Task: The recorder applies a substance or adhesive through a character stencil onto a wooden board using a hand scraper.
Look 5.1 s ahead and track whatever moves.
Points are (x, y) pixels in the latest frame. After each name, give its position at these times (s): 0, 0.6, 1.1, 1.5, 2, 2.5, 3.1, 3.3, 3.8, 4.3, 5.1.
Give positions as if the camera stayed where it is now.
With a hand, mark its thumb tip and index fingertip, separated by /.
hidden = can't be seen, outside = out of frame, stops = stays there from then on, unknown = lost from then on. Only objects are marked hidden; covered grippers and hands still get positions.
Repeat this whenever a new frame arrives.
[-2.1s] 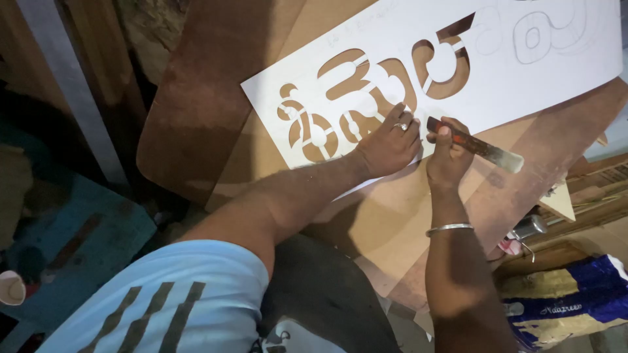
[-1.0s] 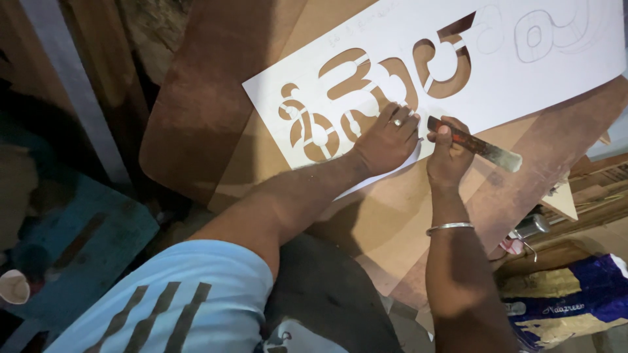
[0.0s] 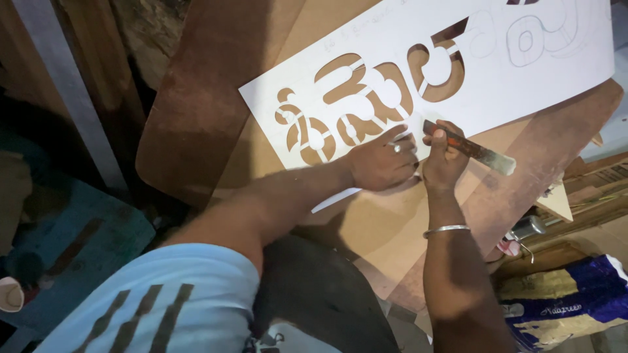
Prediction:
flat metal blade tool with orange mark: (469, 148) (467, 152) (466, 152) (468, 155) (455, 164) (454, 163) (455, 162) (454, 162) (453, 159) (453, 152) (455, 160)
left hand: (414, 178)/(407, 168) (380, 211)/(383, 193) (386, 167)/(401, 142) (394, 164)/(407, 135) (389, 154)/(405, 130) (389, 152)/(403, 128) (388, 151)/(402, 127) (388, 153)/(402, 128) (387, 152)/(402, 128) stops
right hand: (439, 131)/(441, 123) (437, 135)/(438, 127) (436, 134)/(437, 126) (439, 137)/(441, 130) (428, 146)/(425, 144) (426, 147)/(422, 144) (427, 146)/(426, 142) (424, 149)/(423, 142) (424, 146)/(421, 142) stops

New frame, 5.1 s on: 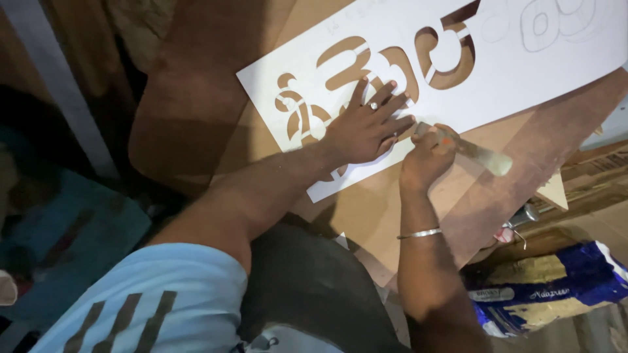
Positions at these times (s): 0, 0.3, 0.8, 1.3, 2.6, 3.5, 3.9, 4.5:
white paper lettering stencil: (444, 58) (444, 58) (443, 61) (448, 58) (430, 77) (427, 81) (429, 79) (431, 77)
flat metal blade tool with orange mark: (463, 147) (462, 174) (450, 182) (463, 165) (478, 154) (479, 150) (477, 150) (485, 165)
left hand: (394, 140)/(410, 119) (392, 141)/(407, 120) (390, 136)/(405, 109) (394, 146)/(408, 113) (388, 164)/(411, 133) stops
right hand: (434, 131)/(428, 129) (444, 154)/(433, 148) (441, 166)/(427, 155) (437, 152)/(428, 148) (449, 138)/(442, 137) (445, 141)/(436, 144) (442, 144)/(436, 142) (454, 149)/(451, 148)

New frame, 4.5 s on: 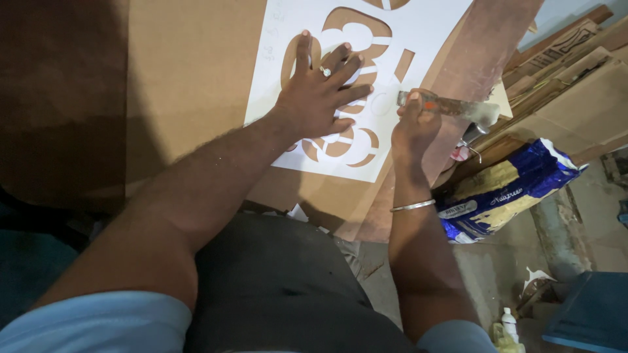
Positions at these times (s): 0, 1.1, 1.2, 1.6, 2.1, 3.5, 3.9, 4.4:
white paper lettering stencil: (378, 15) (376, 22) (375, 25) (375, 25) (373, 26) (373, 2) outside (347, 19)
flat metal blade tool with orange mark: (448, 106) (449, 95) (447, 95) (446, 98) (439, 108) (436, 131) (440, 136) (430, 126)
right hand: (416, 94)/(412, 93) (416, 92)/(411, 89) (413, 91)/(411, 90) (410, 97)/(409, 95) (404, 105)/(399, 106) (405, 121)/(407, 121) (411, 117)/(406, 110) (400, 110)/(396, 104)

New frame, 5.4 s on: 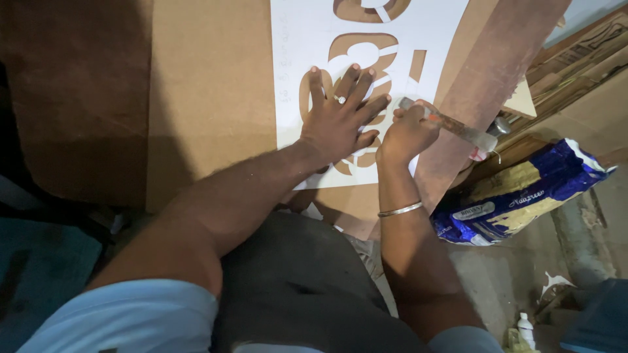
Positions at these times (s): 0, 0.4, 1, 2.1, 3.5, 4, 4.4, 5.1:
white paper lettering stencil: (371, 20) (370, 19) (370, 14) (371, 13) outside outside outside (477, 16)
flat metal blade tool with orange mark: (448, 124) (446, 123) (445, 122) (445, 121) (450, 134) (438, 128) (447, 110) (444, 86)
left hand: (375, 137)/(385, 96) (374, 139)/(384, 98) (374, 138)/(384, 96) (376, 137)/(385, 96) (370, 136)/(388, 96) (350, 111)/(381, 91) (351, 86)/(392, 61) (363, 93)/(380, 17)
right hand: (417, 106)/(410, 105) (414, 107)/(404, 108) (413, 107)/(402, 107) (409, 111)/(404, 106) (413, 123)/(412, 114) (400, 120)/(400, 111) (408, 100)/(407, 89) (404, 81)/(399, 79)

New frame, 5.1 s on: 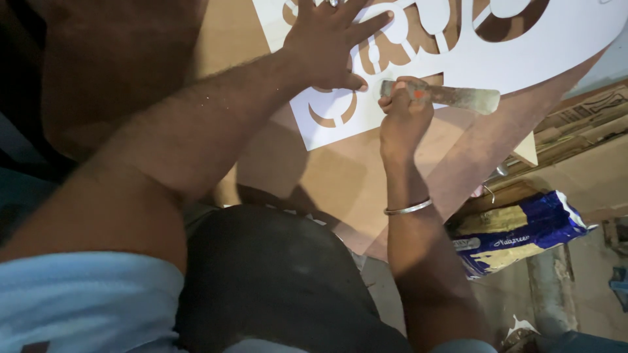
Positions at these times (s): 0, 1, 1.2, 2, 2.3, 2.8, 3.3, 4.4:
white paper lettering stencil: (481, 24) (474, 23) (473, 21) (467, 17) (467, 16) (469, 15) (467, 16) outside
flat metal blade tool with orange mark: (441, 95) (435, 96) (434, 94) (430, 90) (429, 89) (430, 88) (426, 87) outside
right hand: (401, 85)/(396, 83) (398, 87)/(389, 84) (397, 84)/(389, 81) (391, 83)/(387, 81) (391, 83)/(383, 84) (390, 87)/(381, 86) (387, 89)/(382, 90) outside

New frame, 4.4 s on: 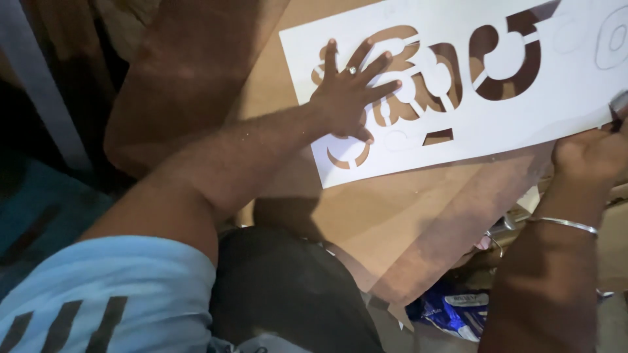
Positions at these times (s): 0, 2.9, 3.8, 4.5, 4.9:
white paper lettering stencil: (496, 67) hidden hidden (490, 91) (478, 95)
flat metal blade tool with orange mark: (619, 104) (402, 99) (394, 100) (396, 101) (453, 140)
right hand: outside/(614, 81) (409, 83)/(407, 101) (407, 95)/(412, 110) (397, 97)/(397, 102) (419, 124)/(416, 121)

